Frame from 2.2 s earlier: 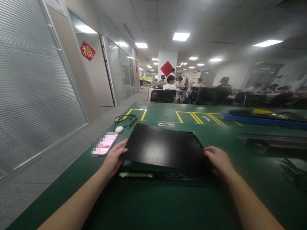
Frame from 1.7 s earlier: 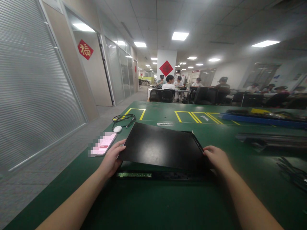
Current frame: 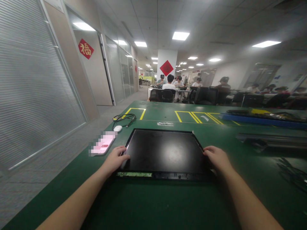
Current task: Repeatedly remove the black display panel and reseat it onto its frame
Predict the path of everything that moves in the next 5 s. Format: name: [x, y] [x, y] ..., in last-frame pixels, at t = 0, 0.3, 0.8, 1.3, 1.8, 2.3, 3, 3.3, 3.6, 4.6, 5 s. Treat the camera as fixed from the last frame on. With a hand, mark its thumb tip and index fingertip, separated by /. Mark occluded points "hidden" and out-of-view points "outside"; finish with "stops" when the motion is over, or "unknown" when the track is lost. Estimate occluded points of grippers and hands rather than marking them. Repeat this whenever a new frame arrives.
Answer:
left hand: [130, 155]/[129, 151] [130, 156]/[129, 152] [131, 157]/[132, 150] [131, 167]/[135, 153] [128, 170]/[134, 155] [127, 169]/[134, 158] [127, 155]/[128, 151] [123, 156]/[128, 153] [123, 157]/[130, 154] [123, 154]/[126, 151] [124, 153]/[127, 149]

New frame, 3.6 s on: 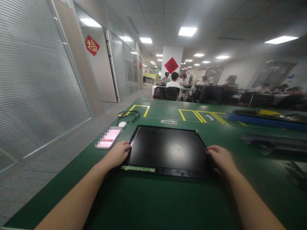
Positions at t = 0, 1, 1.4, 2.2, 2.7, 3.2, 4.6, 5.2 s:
left hand: [127, 151]/[133, 150] [127, 149]/[130, 146] [128, 148]/[131, 144] [130, 144]/[129, 138] [130, 142]/[130, 137] [133, 143]/[130, 135] [134, 144]/[135, 139] [135, 143]/[137, 135]

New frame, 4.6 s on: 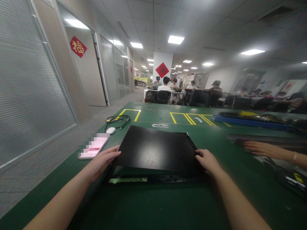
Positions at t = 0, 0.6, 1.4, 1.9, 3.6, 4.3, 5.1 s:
black display panel: [157, 149] [157, 147] [159, 139] [166, 144] [219, 149] stops
left hand: [123, 152]/[124, 146] [124, 150]/[126, 142] [119, 147]/[122, 137] [122, 148]/[127, 142] [128, 166]/[129, 155] stops
right hand: [197, 156]/[195, 152] [197, 155]/[195, 152] [201, 144]/[198, 140] [208, 145]/[205, 143] [224, 149]/[230, 149] [220, 153]/[225, 153] [218, 153]/[222, 151]

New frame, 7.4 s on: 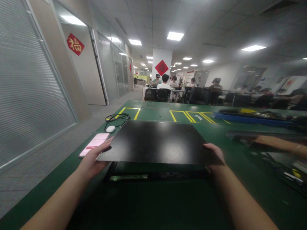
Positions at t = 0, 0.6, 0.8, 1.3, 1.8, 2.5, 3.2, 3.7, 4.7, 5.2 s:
black display panel: [160, 142] [148, 145] [149, 144] [153, 146] [155, 147] [157, 147] stops
left hand: [114, 145]/[118, 136] [107, 142]/[111, 133] [109, 143]/[114, 133] [116, 145]/[121, 135] [121, 146]/[124, 137] [124, 148]/[125, 139] stops

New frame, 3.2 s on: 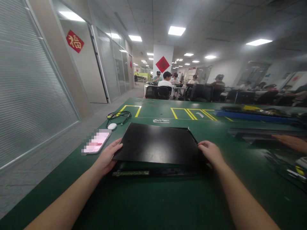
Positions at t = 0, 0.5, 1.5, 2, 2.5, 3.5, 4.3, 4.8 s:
left hand: [125, 146]/[127, 137] [126, 145]/[126, 137] [126, 145]/[126, 137] [126, 145]/[127, 137] [126, 145]/[126, 139] [125, 151]/[126, 146] [127, 152]/[127, 143] [125, 168]/[131, 151]

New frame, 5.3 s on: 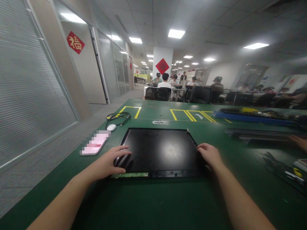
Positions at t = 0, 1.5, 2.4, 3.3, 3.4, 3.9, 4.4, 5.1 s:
left hand: [124, 170]/[132, 154] [123, 155]/[122, 146] [118, 152]/[122, 148] [119, 147]/[119, 142] [120, 147]/[120, 142] [124, 149]/[120, 142] [123, 147]/[121, 140] [121, 147]/[126, 144]

